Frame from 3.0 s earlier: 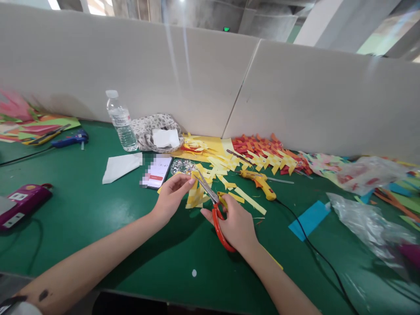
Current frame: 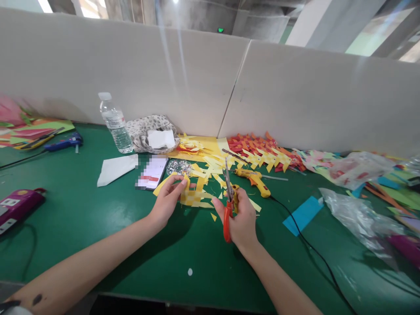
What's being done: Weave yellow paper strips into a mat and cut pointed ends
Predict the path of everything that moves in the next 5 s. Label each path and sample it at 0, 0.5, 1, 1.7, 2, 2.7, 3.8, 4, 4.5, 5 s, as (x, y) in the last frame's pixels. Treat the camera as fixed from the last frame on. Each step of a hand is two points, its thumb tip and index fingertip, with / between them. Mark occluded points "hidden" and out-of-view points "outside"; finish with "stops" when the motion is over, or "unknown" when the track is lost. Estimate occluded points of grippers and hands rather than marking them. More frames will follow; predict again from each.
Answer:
scissors with red and yellow handles: (230, 200) (220, 201) (229, 195) (234, 192) (238, 193) (225, 199) (212, 207) stops
woven yellow paper mat: (192, 194) (184, 232) (189, 217) (195, 183) (199, 186) (193, 188) (176, 173) stops
left hand: (187, 180)/(186, 182) (206, 214)/(202, 219) (200, 204)/(195, 204) (184, 183)/(203, 188) (174, 176)/(207, 187) (204, 207)/(199, 204) (192, 188)/(188, 185) stops
right hand: (216, 199)/(228, 200) (200, 211)/(212, 207) (208, 199)/(221, 199) (215, 195)/(223, 197) (218, 192)/(226, 195) (204, 208)/(217, 203) (197, 214)/(212, 206) stops

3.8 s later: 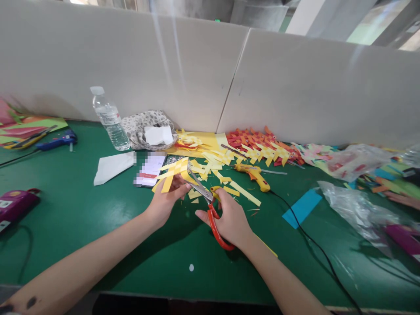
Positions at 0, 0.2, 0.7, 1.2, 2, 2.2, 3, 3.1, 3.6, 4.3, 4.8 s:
scissors with red and yellow handles: (212, 203) (212, 203) (212, 203) (212, 203) (212, 203) (213, 203) (212, 202) (212, 202) (212, 201) (213, 201) (223, 195)
left hand: (192, 184)/(187, 182) (192, 185)/(188, 182) (192, 184)/(187, 182) (193, 184)/(187, 183) (192, 183)/(187, 184) (192, 183)/(188, 182) (191, 183)/(187, 182) (191, 184)/(187, 184) (189, 181)/(185, 183) (193, 187)/(188, 187) (193, 189)/(188, 190)
right hand: (198, 211)/(212, 202) (197, 211)/(213, 203) (197, 210)/(212, 202) (198, 210)/(212, 202) (197, 209)/(214, 207) (198, 210)/(216, 210) (198, 209)/(220, 212) (199, 209)/(221, 212) (199, 209)/(218, 210) (199, 208)/(217, 206) (208, 198)/(224, 204)

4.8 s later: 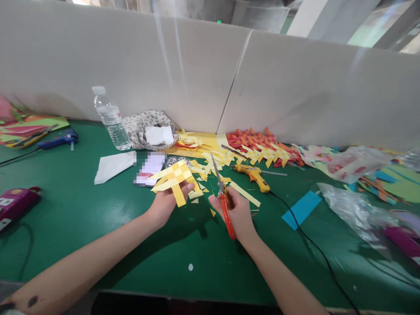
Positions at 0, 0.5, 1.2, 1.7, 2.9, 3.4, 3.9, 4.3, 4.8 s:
scissors with red and yellow handles: (222, 195) (235, 188) (237, 188) (241, 186) (213, 200) stops
woven yellow paper mat: (178, 175) (203, 205) (207, 186) (213, 179) (191, 194) (188, 195) stops
left hand: (194, 189)/(188, 190) (208, 226)/(206, 222) (193, 183)/(191, 187) (180, 173)/(183, 177) (192, 184)/(187, 181) (194, 183)/(190, 184) stops
right hand: (208, 198)/(224, 204) (214, 194)/(222, 194) (214, 197)/(225, 193) (219, 191)/(231, 190) (203, 205)/(217, 194) (201, 205)/(216, 196) (200, 210)/(213, 203) (199, 211)/(214, 205) (198, 208)/(217, 210)

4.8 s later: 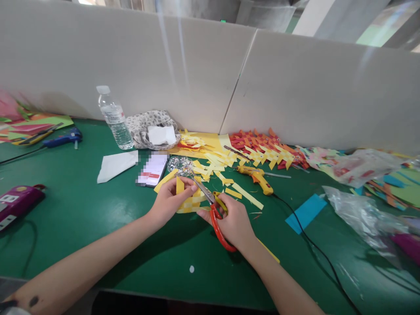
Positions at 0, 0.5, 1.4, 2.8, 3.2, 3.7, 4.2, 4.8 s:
left hand: (196, 186)/(194, 187) (195, 184)/(193, 186) (197, 185)/(194, 188) (198, 190)/(195, 191) (198, 189)/(196, 191) (198, 189)/(195, 192) (196, 186)/(194, 188) (200, 191)/(197, 195)
right hand: (200, 210)/(219, 212) (200, 211)/(220, 213) (205, 206)/(218, 198) (201, 211)/(219, 211) (202, 210)/(220, 212) (202, 210)/(220, 212) (210, 201)/(222, 201) (208, 201)/(222, 207)

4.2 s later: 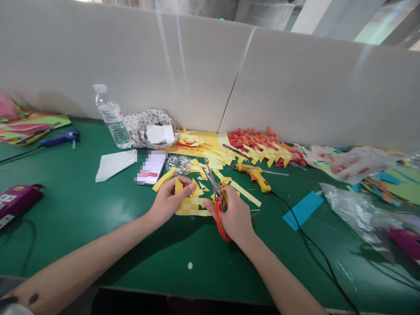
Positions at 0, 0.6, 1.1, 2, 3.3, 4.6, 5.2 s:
scissors with red and yellow handles: (219, 199) (218, 197) (226, 193) (235, 186) (231, 190) (245, 185) (232, 190)
woven yellow paper mat: (189, 202) (193, 200) (196, 217) (202, 197) (203, 200) (205, 213) (203, 212)
left hand: (194, 184)/(192, 186) (198, 189)/(195, 193) (207, 205)/(204, 202) (201, 192)/(200, 193) (196, 189)/(197, 185) (208, 210)/(195, 207) (206, 203)/(197, 204)
right hand: (208, 199)/(220, 199) (207, 199)/(220, 205) (207, 201)/(217, 198) (216, 192)/(226, 192) (211, 206)/(221, 198) (224, 187)/(235, 189) (211, 203)/(224, 196)

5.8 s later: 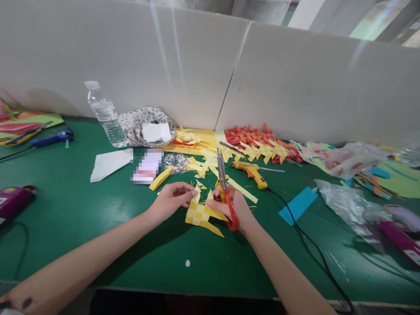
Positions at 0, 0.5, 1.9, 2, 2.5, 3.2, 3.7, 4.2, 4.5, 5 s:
scissors with red and yellow handles: (225, 190) (213, 197) (212, 202) (212, 202) (214, 199) (229, 185) (229, 183) (232, 183) (237, 183) (237, 182)
woven yellow paper mat: (199, 214) (195, 195) (196, 208) (196, 208) (197, 208) (198, 207) (199, 208) (202, 199) (200, 189) (203, 190)
left hand: (198, 192)/(196, 194) (189, 180)/(186, 180) (194, 188)/(190, 189) (194, 188)/(190, 189) (193, 185)/(190, 187) (193, 185)/(191, 186) (200, 200)/(194, 185) (197, 198)/(196, 194) (192, 196)/(197, 197) (192, 188)/(197, 182)
right hand: (205, 203)/(218, 196) (202, 206)/(215, 194) (199, 209)/(214, 202) (198, 209)/(214, 202) (202, 205)/(221, 206) (212, 196)/(221, 193) (209, 197)/(221, 190) (215, 188)/(222, 189) (213, 193)/(226, 187) (214, 196)/(226, 187)

